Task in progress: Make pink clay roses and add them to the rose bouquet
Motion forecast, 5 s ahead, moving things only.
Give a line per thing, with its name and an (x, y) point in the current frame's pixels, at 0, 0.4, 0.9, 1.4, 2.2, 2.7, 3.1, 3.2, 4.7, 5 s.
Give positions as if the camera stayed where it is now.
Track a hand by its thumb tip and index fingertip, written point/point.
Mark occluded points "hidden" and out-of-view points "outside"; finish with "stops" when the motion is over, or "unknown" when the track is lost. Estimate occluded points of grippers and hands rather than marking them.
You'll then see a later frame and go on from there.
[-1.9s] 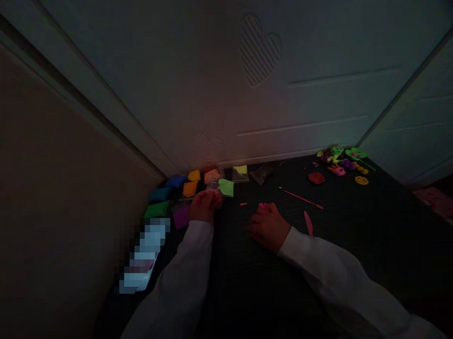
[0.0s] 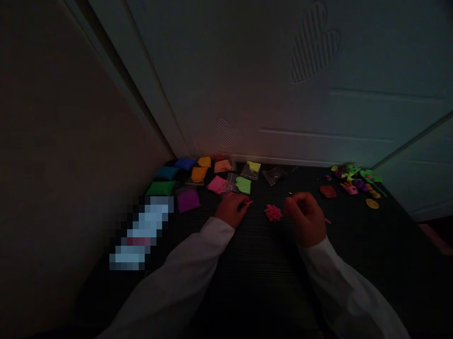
right hand: (287, 201)/(291, 205) (294, 195)/(289, 210) (287, 206)/(285, 217) (271, 223)/(272, 223) (268, 251)/(266, 239) (270, 255)/(263, 242) (270, 258)/(262, 245) (269, 261)/(261, 247) (269, 243)/(267, 238) (268, 241)/(267, 240)

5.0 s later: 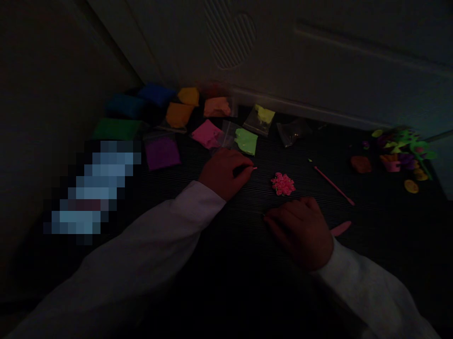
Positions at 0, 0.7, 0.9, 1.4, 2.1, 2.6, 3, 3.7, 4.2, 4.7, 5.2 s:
right hand: (270, 220)/(267, 216) (275, 220)/(271, 213) (273, 219)/(270, 213) (268, 217)/(266, 209) (268, 219)/(265, 211) (269, 218)/(265, 214) (269, 224)/(266, 214) (271, 232)/(261, 216) (269, 234)/(260, 218) (276, 226)/(267, 207) (271, 229)/(261, 211)

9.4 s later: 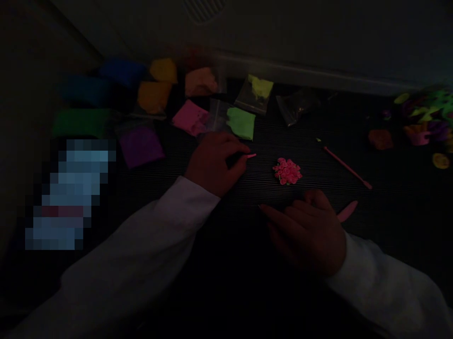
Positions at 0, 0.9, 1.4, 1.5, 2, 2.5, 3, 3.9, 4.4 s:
left hand: (247, 158)/(250, 151) (247, 156)/(248, 151) (247, 156)/(249, 151) (246, 156)/(250, 152) (247, 156)/(249, 151) (246, 156)/(249, 150) (254, 162)/(259, 154) (283, 207)/(293, 195) (283, 205)/(290, 198)
right hand: (271, 228)/(262, 208) (271, 228)/(259, 209) (272, 231)/(260, 210) (273, 231)/(261, 210) (272, 229)/(261, 210) (283, 219)/(277, 205) (307, 211)/(300, 198) (315, 202)/(294, 196) (316, 202)/(295, 196)

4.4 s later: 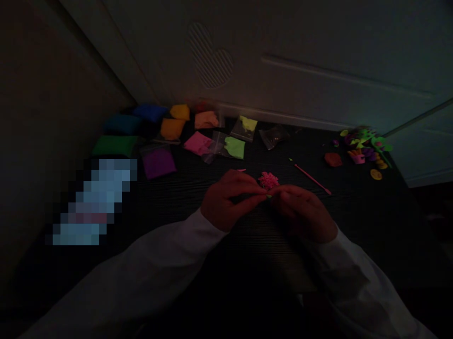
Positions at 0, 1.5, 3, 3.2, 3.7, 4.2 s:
tiny green clay piece: (269, 197) hidden (281, 180) (281, 179) (283, 179) hidden
left hand: (263, 199)/(266, 194) (255, 209)/(271, 206) (269, 181)/(267, 174) (271, 182)/(268, 175) (277, 187)/(274, 167) (277, 189)/(271, 165)
right hand: (282, 195)/(270, 193) (273, 195)/(271, 203) (288, 178)/(285, 181) (289, 177)/(285, 180) (292, 176)/(288, 179) (298, 190)/(295, 186)

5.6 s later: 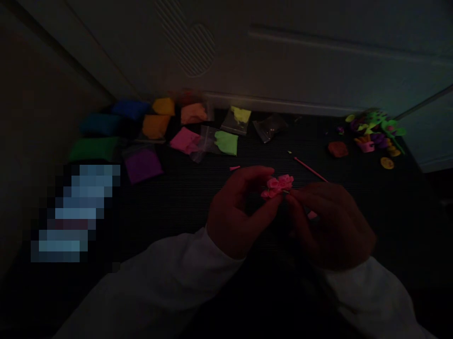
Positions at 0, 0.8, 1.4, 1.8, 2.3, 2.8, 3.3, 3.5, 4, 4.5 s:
pink clay rose bouquet: (277, 186) (278, 187) (279, 187) (279, 188) (270, 180) (270, 180) (264, 174) (264, 175) (264, 175) (255, 112)
left hand: (278, 203)/(272, 171) (277, 205)/(273, 172) (276, 206)/(274, 173) (276, 205)/(274, 173) (272, 183)/(264, 168) (271, 186)/(265, 168) (269, 181)/(261, 163) (268, 181)/(260, 162) (266, 180)/(259, 162) (263, 109)/(247, 96)
right hand: (289, 211)/(293, 196) (288, 211)/(290, 196) (287, 211)/(289, 197) (286, 209)/(287, 194) (299, 191)/(295, 176) (289, 193)/(286, 179) (286, 189)/(283, 179) (291, 188)/(287, 179) (311, 170)/(310, 169) (447, 69)/(407, 70)

